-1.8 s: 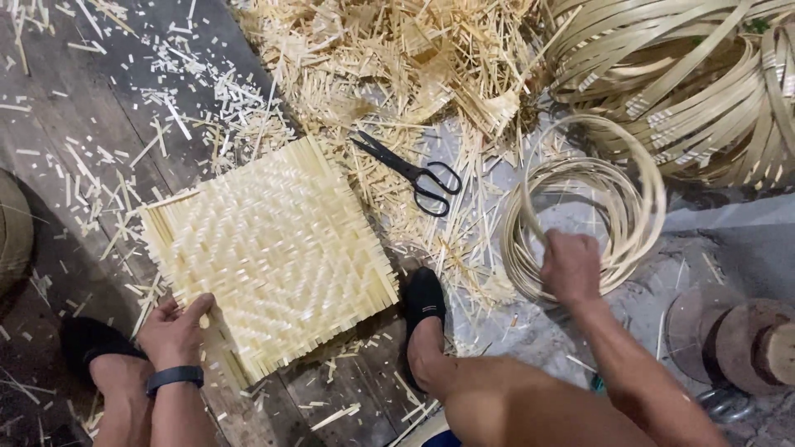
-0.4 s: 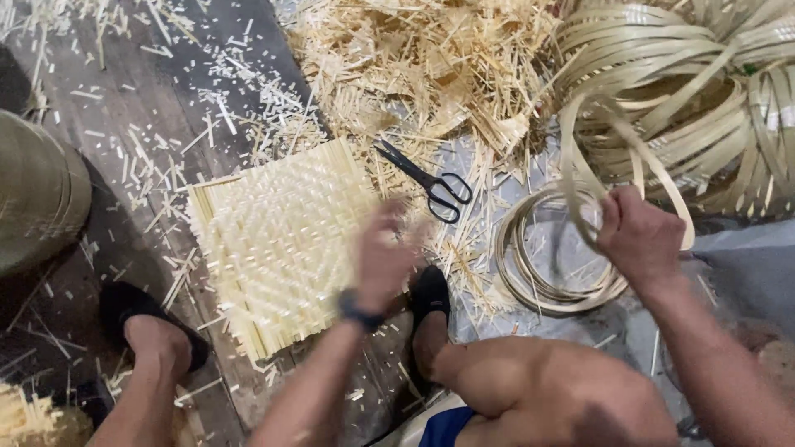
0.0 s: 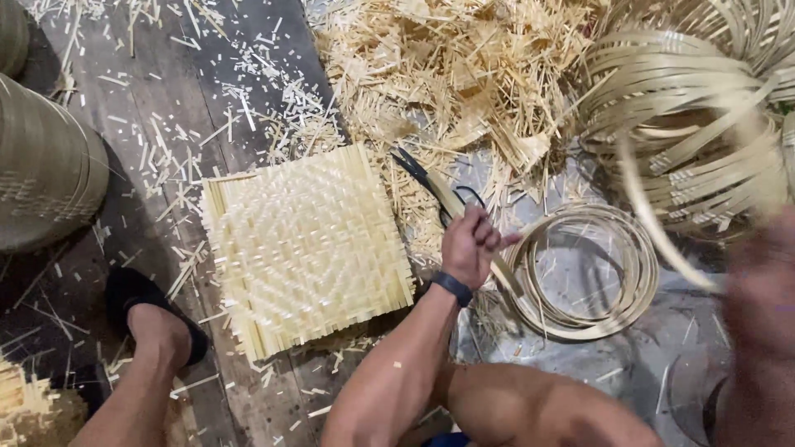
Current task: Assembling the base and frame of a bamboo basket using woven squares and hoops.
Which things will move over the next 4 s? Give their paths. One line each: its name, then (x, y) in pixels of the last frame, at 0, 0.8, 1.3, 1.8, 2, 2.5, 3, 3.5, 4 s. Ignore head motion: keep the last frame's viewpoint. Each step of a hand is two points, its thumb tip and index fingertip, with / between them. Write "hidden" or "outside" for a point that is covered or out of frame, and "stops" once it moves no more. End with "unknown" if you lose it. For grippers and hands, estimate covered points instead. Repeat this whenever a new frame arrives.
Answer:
thin bamboo hoop: (482, 246) (370, 195) (308, 155) (295, 190) (281, 209) (292, 233) (299, 232) (307, 236) (308, 238)
thin bamboo hoop: (696, 192) (536, 196) stops
left hand: (474, 198)/(485, 214) (234, 164)/(259, 191) (189, 193)/(211, 203) (177, 224)/(195, 215) (169, 232)/(179, 244) (218, 263)/(209, 253) (229, 272)/(222, 264) (232, 275)/(230, 266) (242, 236)/(225, 225)
right hand: (724, 230)/(720, 232) (416, 71)/(432, 124) (406, 114)/(403, 100) (381, 169)/(384, 150) (368, 177)/(363, 167) (359, 207)/(360, 195) (359, 200)/(366, 192) (369, 205)/(375, 200) (346, 227)/(357, 203)

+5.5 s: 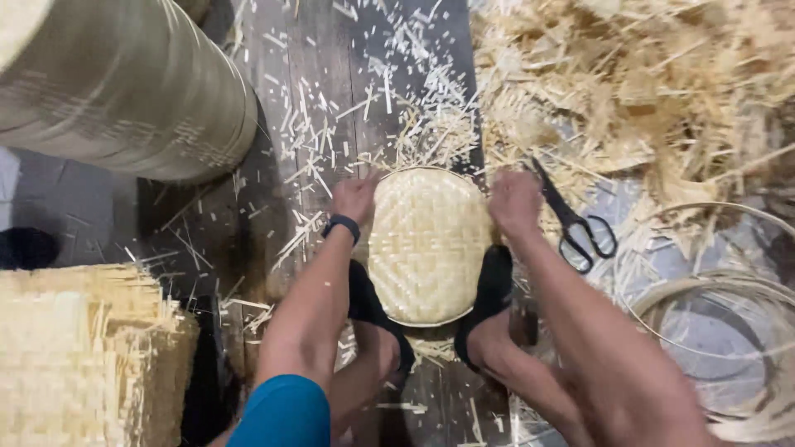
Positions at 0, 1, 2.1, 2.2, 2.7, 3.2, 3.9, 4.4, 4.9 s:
woven bamboo square mat: (429, 246) (433, 223) (431, 258) (432, 261) (429, 266) (424, 268) (417, 260) stops
thin bamboo hoop: (429, 246) (430, 229) (427, 258) (429, 261) (427, 264) (421, 265) stops
black scissors: (569, 217) (569, 217) (560, 258) (537, 246) (518, 233) (496, 219) (513, 222) stops
round wooden mold: hidden (430, 245) (426, 258) (428, 261) (425, 265) (421, 266) (416, 259) stops
left hand: (379, 173)/(369, 199) (299, 220)/(321, 213) (475, 264)/(448, 217) (475, 271)/(451, 218) (469, 292)/(462, 233) (450, 310)/(470, 255) (464, 299)/(436, 243) (430, 321)/(441, 264) (440, 307)/(428, 244)
right hand: (497, 173)/(500, 186) (563, 221)/(537, 239) (558, 281)/(579, 274) (541, 271)/(567, 258) (525, 259)/(557, 256) (519, 243)/(545, 230) (538, 244)/(550, 249) (539, 244)/(555, 245) (544, 244)/(561, 252)

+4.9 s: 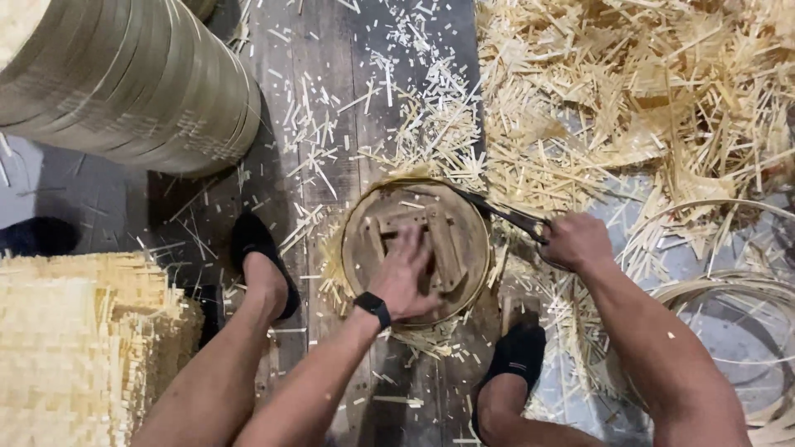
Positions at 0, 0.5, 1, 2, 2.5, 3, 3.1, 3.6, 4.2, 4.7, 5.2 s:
thin bamboo hoop: (415, 252) (415, 257) (418, 261) (418, 257) (420, 263) (426, 267) (423, 268) (422, 268) (426, 267) (427, 269) (433, 272)
black scissors: (517, 219) (523, 227) (526, 232) (527, 227) (518, 227) (512, 229) (510, 238) (518, 235) (575, 197) (530, 252) (595, 225)
round wooden mold: (415, 252) (415, 257) (418, 261) (418, 257) (420, 263) (426, 267) (423, 268) (422, 268) (426, 267) (427, 269) (435, 273)
left hand: (438, 295)/(427, 233) (452, 290)/(438, 222) (440, 308)/(455, 243) (458, 295)/(437, 241) (429, 317)/(445, 259) (421, 322)/(452, 268) (422, 322)/(450, 269) (420, 318)/(449, 268) (433, 310)/(432, 280) (458, 300)/(442, 277) (459, 190)/(441, 200)
right hand: (544, 235)/(560, 243) (543, 238)/(560, 244) (542, 249)/(559, 247) (544, 238)/(568, 241) (539, 245)/(562, 245) (533, 256)/(551, 237) (531, 269)/(556, 252) (533, 259)/(566, 261) (582, 222)/(612, 228) (544, 272)/(558, 280) (515, 262)/(519, 261)

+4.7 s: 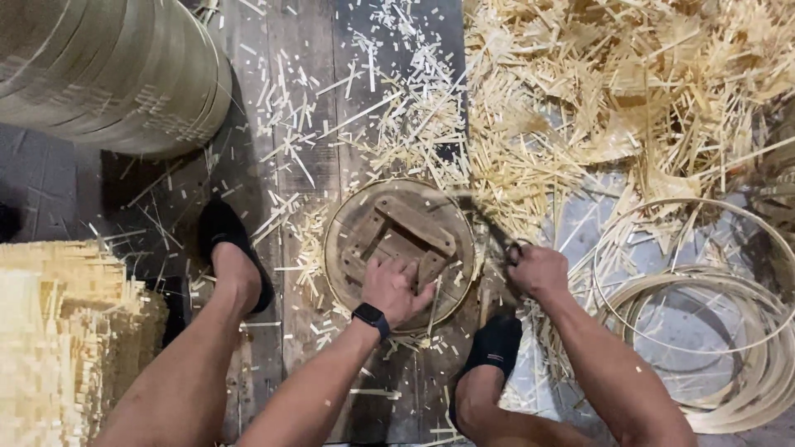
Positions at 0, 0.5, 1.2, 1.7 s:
thin bamboo hoop: (400, 256) (405, 258) (399, 255) (414, 240)
black scissors: (499, 236) (561, 209) stops
round wooden mold: (400, 256) (408, 259) (399, 255) (414, 240)
left hand: (431, 286)/(415, 263) (431, 175)/(413, 185) (347, 213)/(335, 218) (359, 291)/(359, 285)
right hand: (513, 256)/(526, 263) (486, 247)/(490, 245) (468, 279)/(471, 282) (481, 264)/(482, 261)

